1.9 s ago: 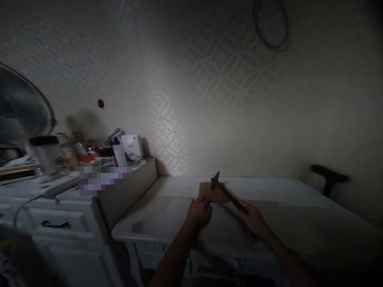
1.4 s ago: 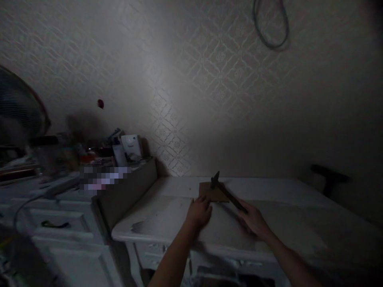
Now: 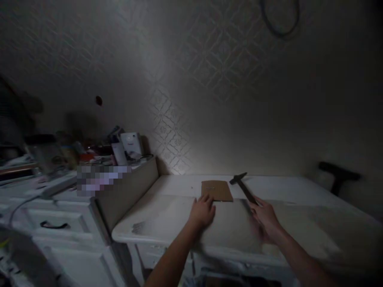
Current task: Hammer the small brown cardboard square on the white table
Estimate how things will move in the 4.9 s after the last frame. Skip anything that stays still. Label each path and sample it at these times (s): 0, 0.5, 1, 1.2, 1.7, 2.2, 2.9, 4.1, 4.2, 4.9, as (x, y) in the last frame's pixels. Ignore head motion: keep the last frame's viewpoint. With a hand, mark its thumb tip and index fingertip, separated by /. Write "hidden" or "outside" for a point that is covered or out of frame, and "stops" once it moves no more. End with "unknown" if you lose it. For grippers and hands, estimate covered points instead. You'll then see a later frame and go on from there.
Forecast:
hammer with dark handle: (247, 191) (256, 193) (259, 200) (259, 200) (259, 200) (259, 200) (259, 200) (259, 200) (259, 200) (255, 195)
left hand: (214, 206)/(214, 198) (215, 207)/(214, 199) (213, 206)/(214, 200) (207, 197)/(208, 196) (190, 188)/(190, 191) (193, 185)/(192, 187) (214, 187)/(214, 189) (213, 196)/(211, 189) (215, 202)/(212, 194) (218, 205)/(216, 200)
right hand: (248, 201)/(247, 197) (261, 202)/(261, 205) (229, 196)/(226, 188) (226, 199)/(223, 194) (226, 199)/(223, 194) (225, 199)/(223, 194) (225, 199)/(223, 194) (225, 200)/(223, 194) (225, 200)/(223, 193) (261, 206)/(257, 196)

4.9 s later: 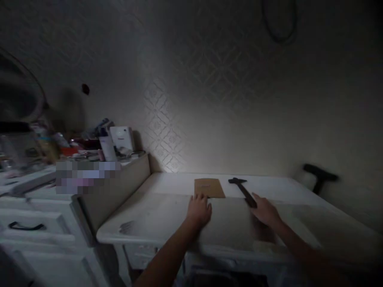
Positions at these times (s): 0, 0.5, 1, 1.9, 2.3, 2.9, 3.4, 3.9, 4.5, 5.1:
hammer with dark handle: (247, 195) (236, 184) (224, 190) stops
right hand: (252, 205)/(248, 195) (238, 197)/(236, 189) (232, 203)/(227, 191) stops

